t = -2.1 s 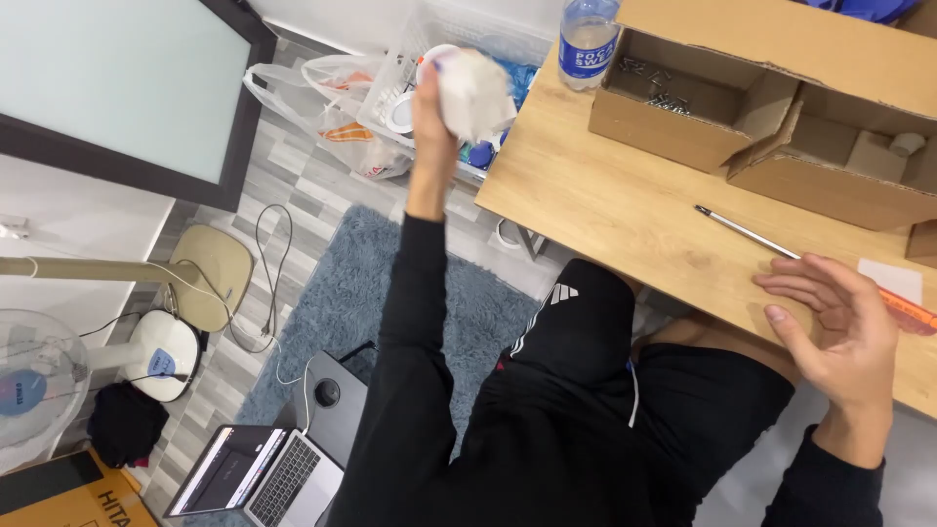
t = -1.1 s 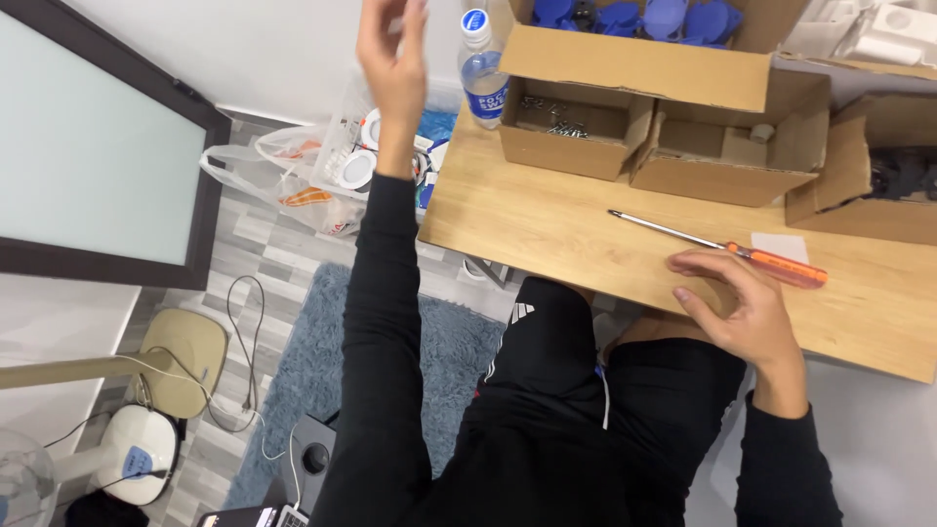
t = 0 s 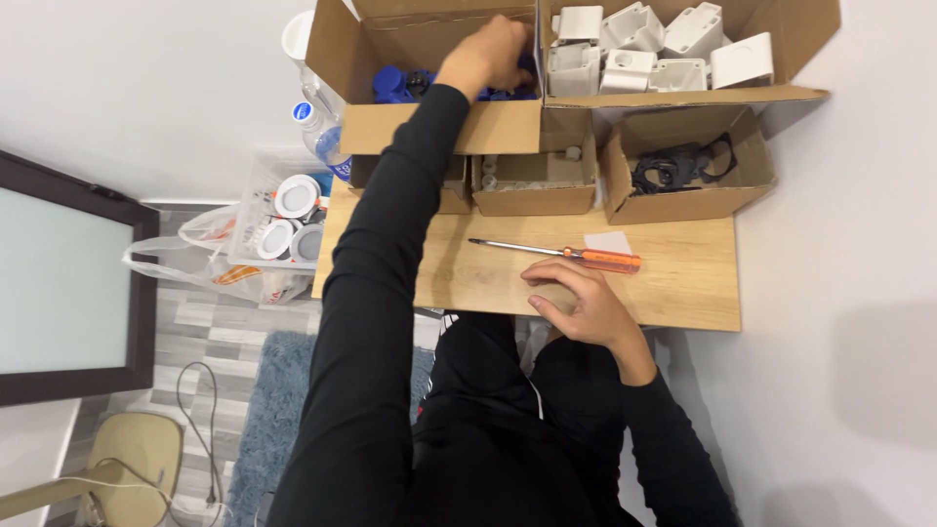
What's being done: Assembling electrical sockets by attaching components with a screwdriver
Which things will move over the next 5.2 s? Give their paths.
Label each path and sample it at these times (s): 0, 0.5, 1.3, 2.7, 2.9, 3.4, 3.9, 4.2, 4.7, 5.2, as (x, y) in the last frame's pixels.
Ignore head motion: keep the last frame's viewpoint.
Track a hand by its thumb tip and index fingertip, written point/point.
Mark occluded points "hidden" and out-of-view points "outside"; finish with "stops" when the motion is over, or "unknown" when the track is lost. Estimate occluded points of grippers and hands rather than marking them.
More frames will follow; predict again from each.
blue lidded socket insert with black core: hidden (475, 24) (531, 293) (527, 281) (530, 275) (529, 264) (534, 275) stops
black rubber gasket: hidden hidden hidden (662, 235) (604, 268) (544, 290) (535, 281) stops
left hand: (516, 78)/(520, 52) (466, 28)/(465, 12) (533, 315)/(542, 276) (528, 305)/(530, 261) (521, 296)/(521, 258) (520, 281)/(525, 281) stops
right hand: (535, 303)/(528, 279) (542, 295)/(533, 275) (686, 178)/(710, 156) (691, 235)/(708, 223) (626, 278)/(642, 265) (560, 294)/(565, 290) (551, 293)/(548, 293) (553, 295)/(550, 296) (550, 293)/(549, 293) (548, 288)/(549, 285)

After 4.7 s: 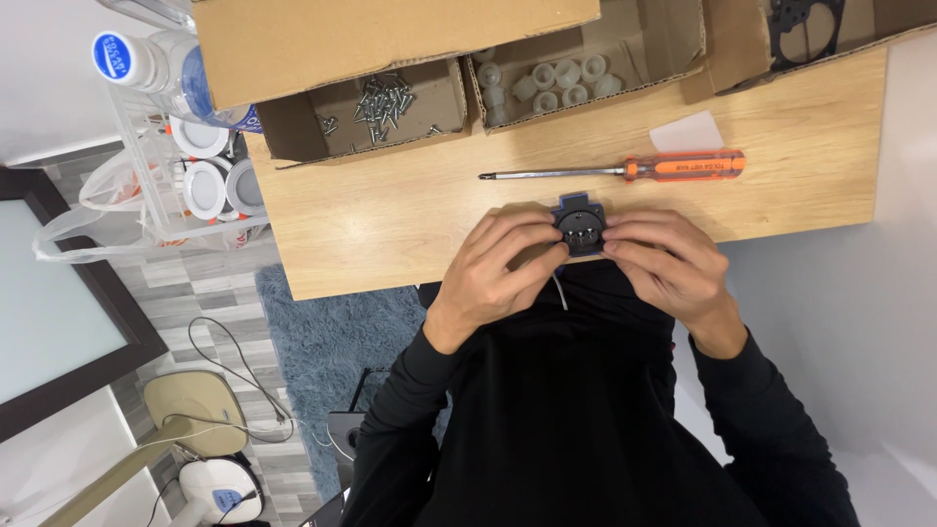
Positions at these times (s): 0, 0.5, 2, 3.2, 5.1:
blue lidded socket insert with black core: (580, 225) (580, 226) (578, 231) (573, 245) (517, 241)
black rubber gasket: (581, 231) (581, 230) (580, 234) (575, 249) (519, 241)
left hand: (565, 247)/(572, 247) (572, 246)/(573, 245) (594, 266)/(564, 195) (555, 243)/(549, 227) (515, 263)/(498, 198)
right hand: (604, 236)/(605, 241) (601, 231)/(603, 229) (613, 212)/(611, 199) (594, 229)/(587, 223) (878, 21)/outside

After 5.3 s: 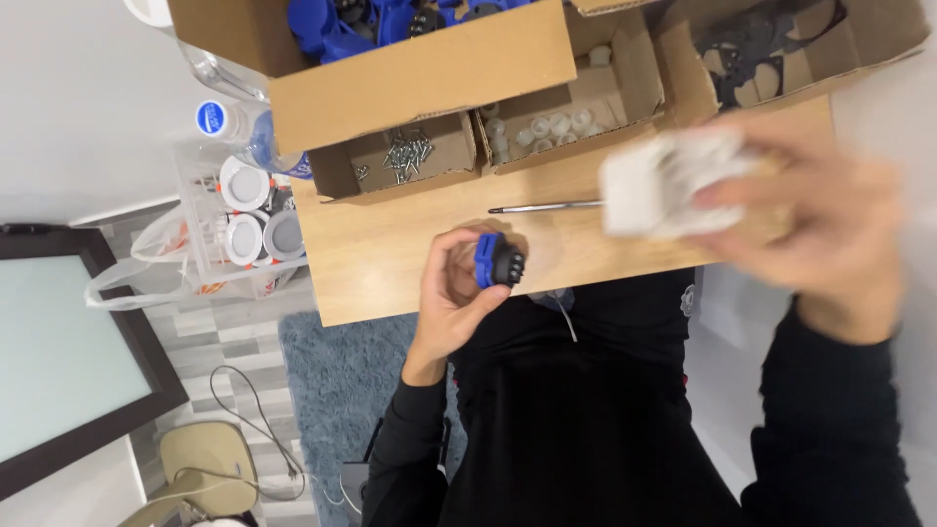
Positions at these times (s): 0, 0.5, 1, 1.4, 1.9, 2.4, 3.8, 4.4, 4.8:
blue lidded socket insert with black core: (499, 261) (539, 272) (557, 263) stops
white socket housing: (674, 184) (572, 259) (566, 259) (567, 261) (567, 260) (558, 265) stops
left hand: (512, 294)/(484, 233) (560, 304)/(533, 242) (575, 286)/(557, 232) (574, 289)/(560, 236) (574, 292)/(558, 238) (574, 292)/(563, 237) (571, 293)/(564, 247) stops
right hand: (694, 234)/(702, 188) (566, 282)/(579, 234) (565, 283)/(579, 236) (565, 281)/(576, 234) (563, 281)/(577, 234) (561, 286)/(575, 236) (518, 125)/(536, 140) (514, 124)/(548, 137) (551, 137)/(565, 119)

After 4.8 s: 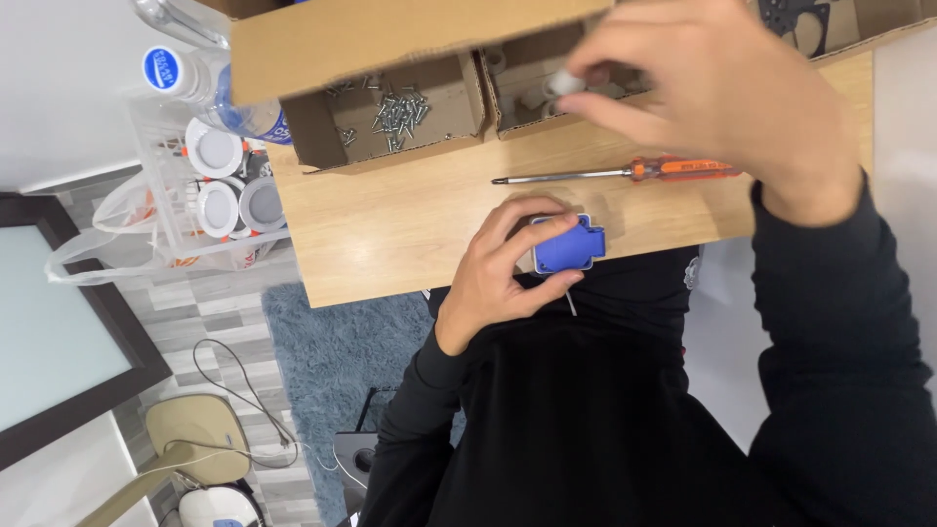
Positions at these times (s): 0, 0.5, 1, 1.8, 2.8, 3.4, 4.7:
blue lidded socket insert with black core: (568, 246) (565, 245) (556, 244) (555, 245) (555, 265) (558, 269) (575, 249)
white plastic cable gland: (565, 83) (650, 198) (611, 226) (593, 228) (600, 243) hidden hidden
orange-handled screwdriver: (621, 173) (621, 173) (621, 173) (621, 173) (621, 173) (621, 173) (611, 130)
left hand: (580, 277)/(576, 219) (573, 270)/(570, 207) (571, 274)/(549, 210) (569, 257)/(546, 215) (566, 270)/(539, 235) (569, 269)/(546, 240) (590, 275)/(564, 220)
right hand: (567, 94)/(583, 72) (647, 216)/(658, 189) (616, 247)/(610, 220) (598, 236)/(597, 223) (599, 247)/(606, 248) (608, 225)/(605, 258) (683, 158)/(746, 109)

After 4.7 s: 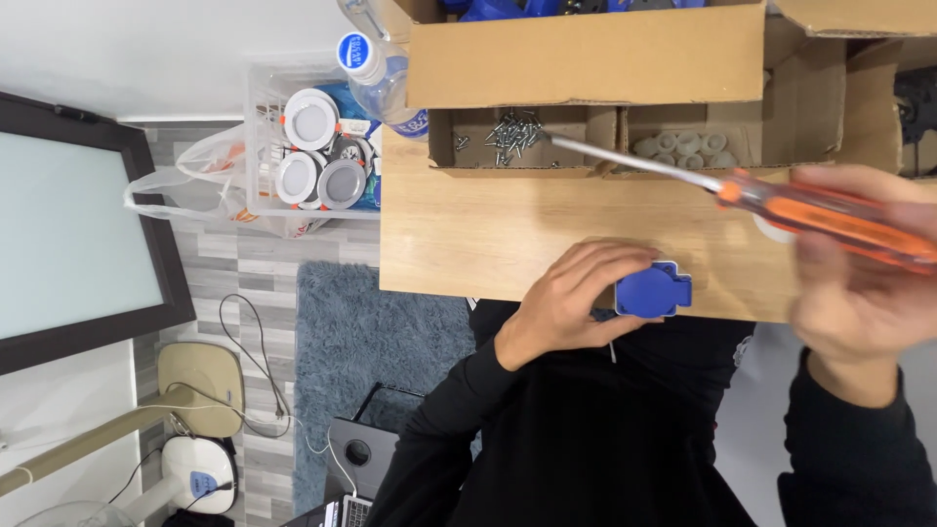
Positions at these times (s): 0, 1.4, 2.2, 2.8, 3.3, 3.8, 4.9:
blue lidded socket insert with black core: (651, 291) (654, 273) (651, 280) (651, 280) (651, 280) (643, 286) (640, 288)
orange-handled screwdriver: (739, 190) (720, 164) (821, 249) (814, 254) (827, 268) (842, 305) (834, 340)
small silver screw: hidden (545, 125) (585, 237) (589, 248) (617, 273) (665, 295) (676, 300)
left hand: (655, 319)/(650, 261) (657, 303)/(645, 241) (597, 256)/(593, 223) (592, 265)/(585, 252) (619, 297)/(614, 276) (618, 318)/(661, 276) (623, 323)/(657, 275)
right hand: (796, 232)/(888, 202) (779, 186)/(871, 178) outside outside outside/(925, 221) outside/(921, 251) (854, 384)/(837, 266)

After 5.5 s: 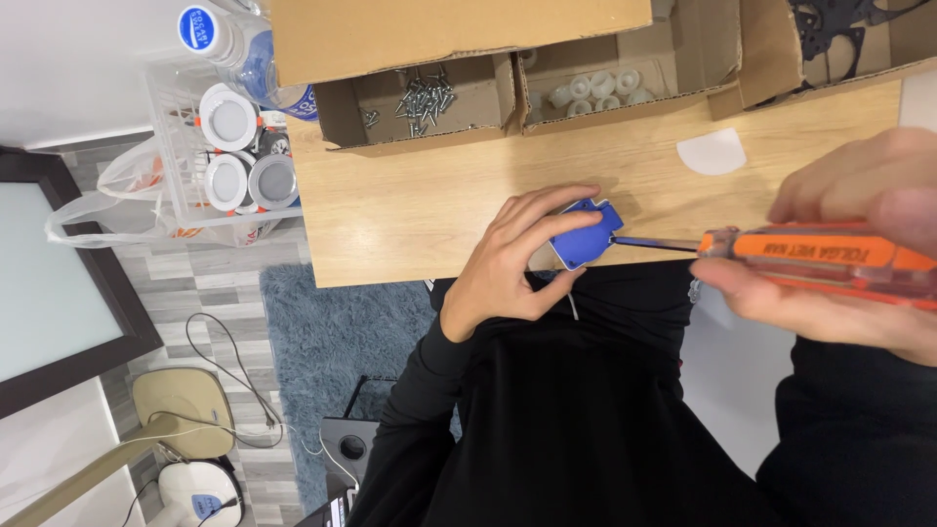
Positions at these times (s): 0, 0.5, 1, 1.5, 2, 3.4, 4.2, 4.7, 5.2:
white socket housing: (575, 242) (575, 240) (576, 240) (576, 242) (577, 240) (576, 240) (578, 239) (580, 234) (591, 228)
orange-handled screwdriver: (761, 252) (761, 262) (762, 253) (762, 264) (761, 259) (760, 264) (752, 270) (757, 238) hidden
left hand: (577, 274)/(599, 218) (576, 274)/(598, 218) (576, 275)/(598, 217) (575, 275)/(599, 219) (577, 275)/(600, 219) (578, 275)/(599, 216) (588, 274)/(602, 219) (607, 270)/(600, 210) (613, 271)/(601, 205)
right hand: (705, 267)/(761, 252) (773, 275)/(743, 225) (689, 287)/(776, 231) (741, 296)/(736, 221) (688, 313)/(806, 269) (741, 298)/(748, 223) (727, 318)/(720, 239) (722, 273)/(746, 219) unknown

